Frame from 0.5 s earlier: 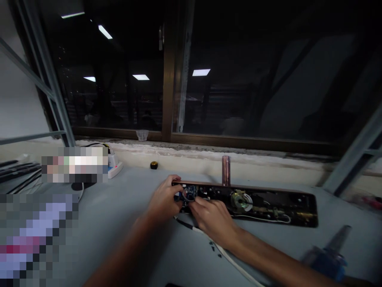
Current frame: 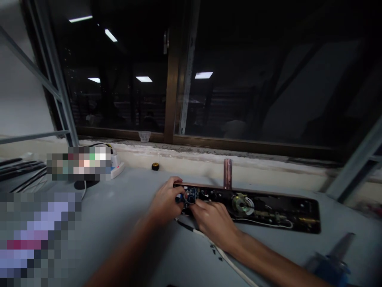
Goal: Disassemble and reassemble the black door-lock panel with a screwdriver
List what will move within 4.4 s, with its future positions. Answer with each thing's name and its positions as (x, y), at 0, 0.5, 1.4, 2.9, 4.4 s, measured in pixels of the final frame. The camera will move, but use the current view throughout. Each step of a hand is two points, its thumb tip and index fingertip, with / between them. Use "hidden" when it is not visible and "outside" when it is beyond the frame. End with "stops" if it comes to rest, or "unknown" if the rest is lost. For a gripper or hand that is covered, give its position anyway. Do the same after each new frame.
white sleeved cable: (228, 261) (228, 261) (228, 261) (255, 255) (288, 175)
left hand: (179, 203)/(186, 201) (180, 203)/(186, 199) (179, 203)/(186, 198) (185, 193)/(195, 187) (225, 206)/(222, 202)
right hand: (200, 211)/(193, 215) (197, 209)/(192, 213) (200, 211)/(191, 212) (285, 252)/(288, 264) (330, 203)/(305, 201)

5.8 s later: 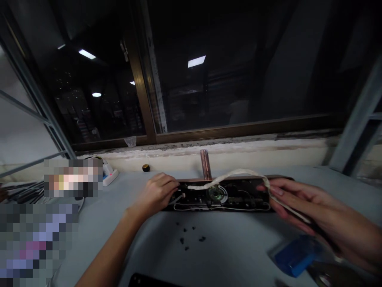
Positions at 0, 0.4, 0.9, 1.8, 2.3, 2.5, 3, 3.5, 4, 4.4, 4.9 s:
white sleeved cable: (245, 171) (237, 187) (239, 193) (239, 193) (243, 196) (245, 197) (245, 204) (241, 207) (242, 216) (245, 205) (241, 211)
left hand: (176, 188)/(181, 186) (173, 188)/(177, 186) (173, 188)/(174, 187) (172, 189)/(174, 188) (175, 188)/(178, 188) (173, 189)/(179, 191) (172, 188)/(177, 191) (173, 191)/(173, 193) (170, 192)/(175, 195) (168, 190)/(174, 193) (169, 190)/(179, 192)
right hand: (268, 189)/(260, 193) (263, 203)/(255, 206) (265, 206)/(253, 207) (265, 206)/(253, 205) unknown

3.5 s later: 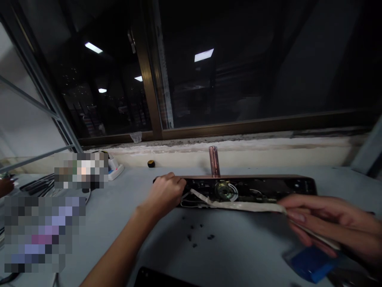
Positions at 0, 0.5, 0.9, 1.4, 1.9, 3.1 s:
white sleeved cable: (254, 206) (254, 215) (259, 205) (254, 210) (254, 226) (250, 222)
right hand: (286, 216)/(270, 211) (285, 220)/(271, 215) (291, 210)/(278, 210) (288, 218)/(276, 220) (287, 228)/(267, 225) (284, 226)/(267, 223)

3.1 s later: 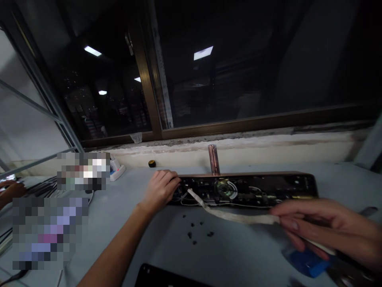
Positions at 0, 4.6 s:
white sleeved cable: (248, 218) (238, 219)
right hand: (281, 222)/(265, 219) (282, 201)/(272, 201)

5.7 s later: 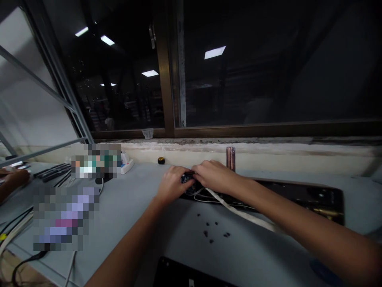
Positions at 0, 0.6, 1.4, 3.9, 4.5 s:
black door-lock panel with copper rim: (251, 196) (251, 196) (251, 196) (250, 186) (243, 185)
left hand: (192, 180)/(191, 174) (190, 180)/(189, 175) (194, 181)/(191, 174) (174, 164)/(179, 168) (177, 166)/(180, 170)
right hand: (196, 174)/(194, 175) (197, 177)/(193, 176) (242, 215)/(231, 191) unknown

